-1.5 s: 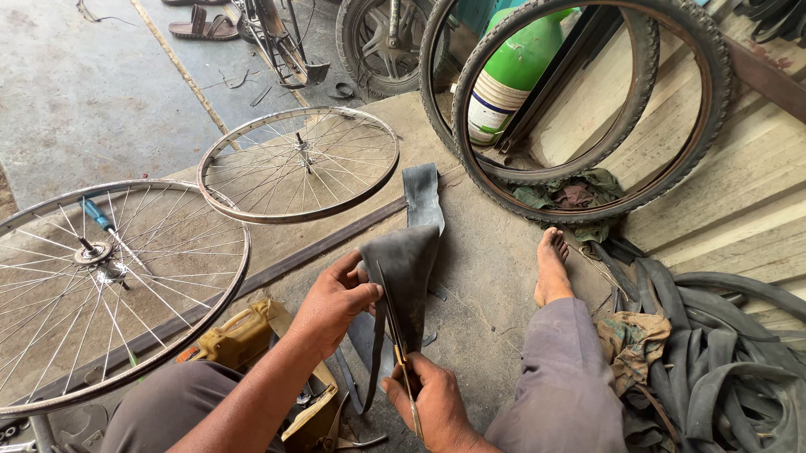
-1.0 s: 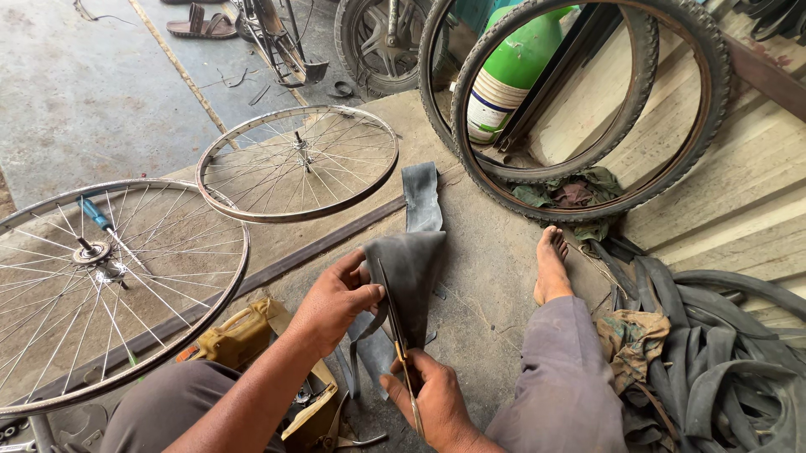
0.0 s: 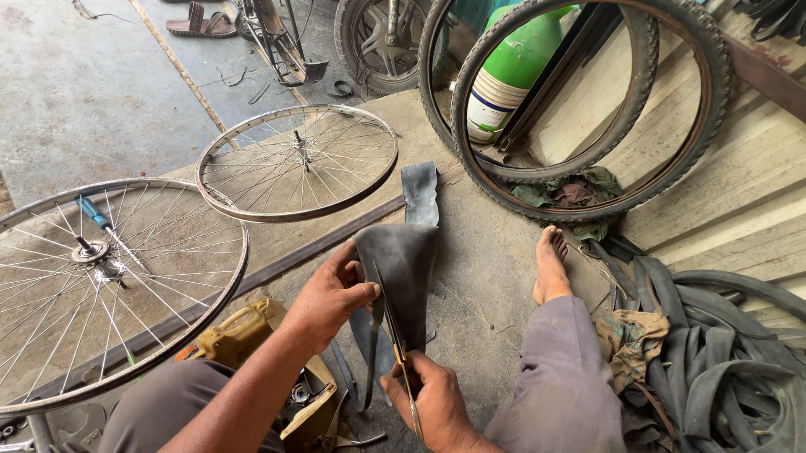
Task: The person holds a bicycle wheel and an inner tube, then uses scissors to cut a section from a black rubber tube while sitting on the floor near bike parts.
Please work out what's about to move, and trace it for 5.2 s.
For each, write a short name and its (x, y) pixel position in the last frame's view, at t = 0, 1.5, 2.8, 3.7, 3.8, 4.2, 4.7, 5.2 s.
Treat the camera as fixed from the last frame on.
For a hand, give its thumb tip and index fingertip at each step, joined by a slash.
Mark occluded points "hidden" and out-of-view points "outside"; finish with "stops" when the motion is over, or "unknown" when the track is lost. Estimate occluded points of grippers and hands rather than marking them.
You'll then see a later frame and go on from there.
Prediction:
left hand: (378, 291)/(376, 242) (375, 293)/(374, 248) (371, 279)/(380, 260) (382, 297)/(383, 248) stops

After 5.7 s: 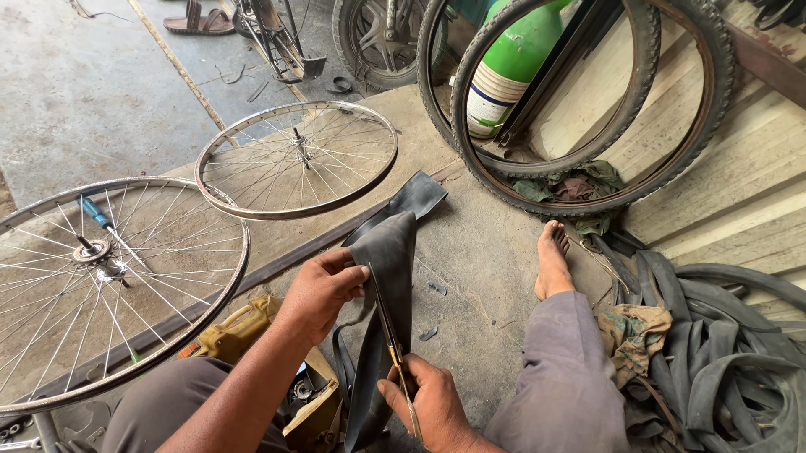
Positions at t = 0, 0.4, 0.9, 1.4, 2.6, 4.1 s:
left hand: (369, 273)/(374, 252) (378, 289)/(381, 249) (375, 287)/(375, 247) (369, 280)/(370, 249) (376, 285)/(383, 261) (370, 278)/(375, 257)

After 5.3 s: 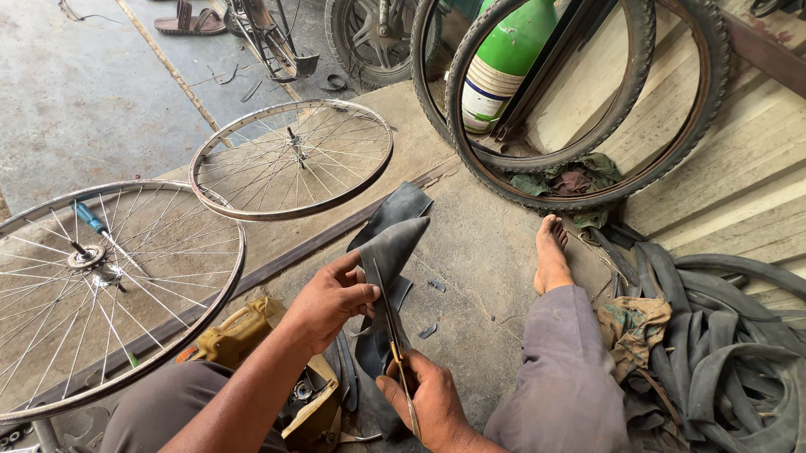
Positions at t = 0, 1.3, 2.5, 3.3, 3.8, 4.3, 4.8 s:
black rubber inner tube: (388, 258) (388, 258) (384, 253) (383, 244) (400, 230) (410, 276) (401, 282)
left hand: (378, 292)/(380, 249) (372, 288)/(376, 250) (365, 280)/(368, 248) (365, 266)/(370, 235) (383, 265)/(385, 224) (384, 282)/(393, 263) (373, 284)/(383, 274)
right hand: (378, 380)/(392, 376) (376, 379)/(391, 375) (382, 381)/(395, 378) (382, 372)/(398, 369) (396, 385)/(414, 380) (388, 391)/(403, 384) (383, 399)/(396, 393)

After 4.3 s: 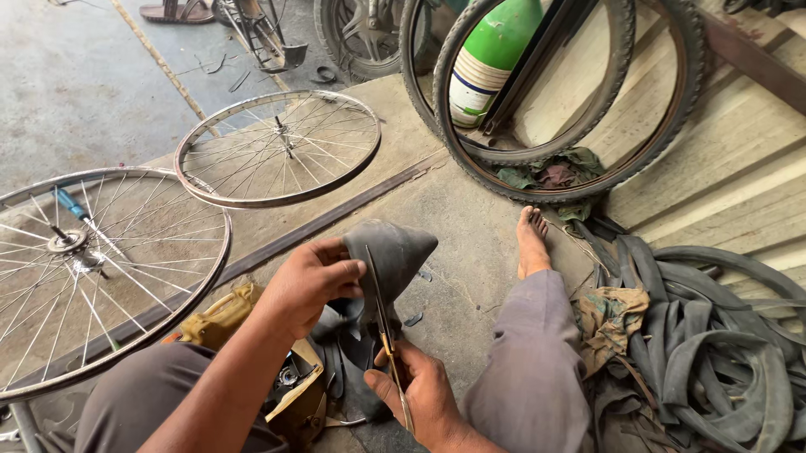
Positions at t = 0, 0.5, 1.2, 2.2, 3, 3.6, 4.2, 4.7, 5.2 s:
left hand: (364, 266)/(374, 247) (354, 268)/(364, 258) (352, 269)/(363, 256) (354, 277)/(360, 250) (354, 273)/(363, 252) (362, 285)/(370, 254) (364, 287)/(373, 256) (361, 281)/(372, 259) (356, 273)/(365, 255)
right hand: (365, 372)/(382, 367) (361, 380)/(375, 375) (366, 387)/(381, 387) (370, 388)/(383, 385) (372, 387)/(385, 383) (373, 384)/(386, 376) (372, 383)/(386, 378) (370, 386)/(384, 375) (372, 388)/(386, 382)

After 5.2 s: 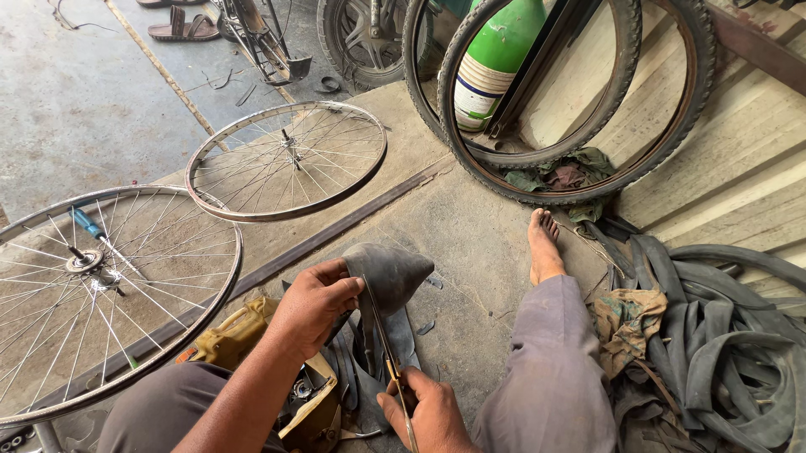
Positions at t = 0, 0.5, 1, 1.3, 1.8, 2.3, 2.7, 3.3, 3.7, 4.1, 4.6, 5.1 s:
black rubber inner tube: (389, 278) (398, 281) (402, 280) (390, 274) (396, 271) (405, 281) (392, 277) (396, 280) (403, 283) (394, 281) (397, 281) (404, 286)
left hand: (363, 284)/(372, 266) (367, 293)/(375, 267) (375, 302)/(381, 266) (365, 285)/(373, 266) (370, 292)/(377, 261) (382, 306)/(383, 256) (367, 288)/(374, 260) (369, 295)/(377, 266) (375, 301)/(384, 275) (365, 289)/(376, 268) (367, 294)/(374, 263) (376, 303)/(383, 269)

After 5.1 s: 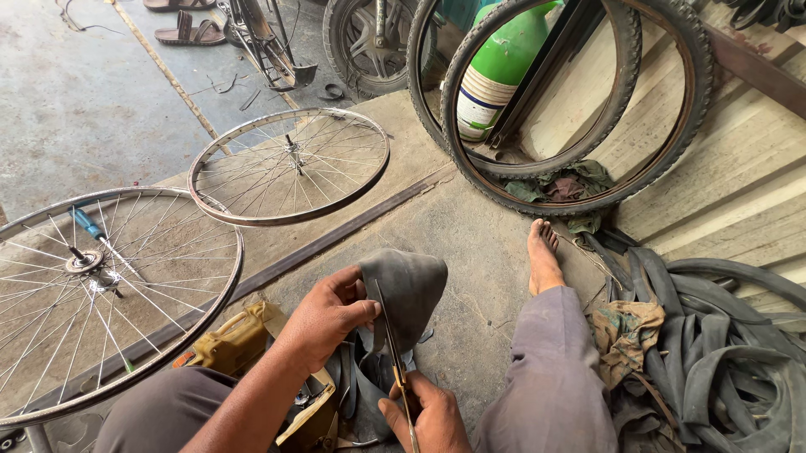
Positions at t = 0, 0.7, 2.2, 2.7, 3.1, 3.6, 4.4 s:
black rubber inner tube: (405, 292) (402, 297) (401, 300) (403, 298) (407, 309) (399, 301) (412, 311)

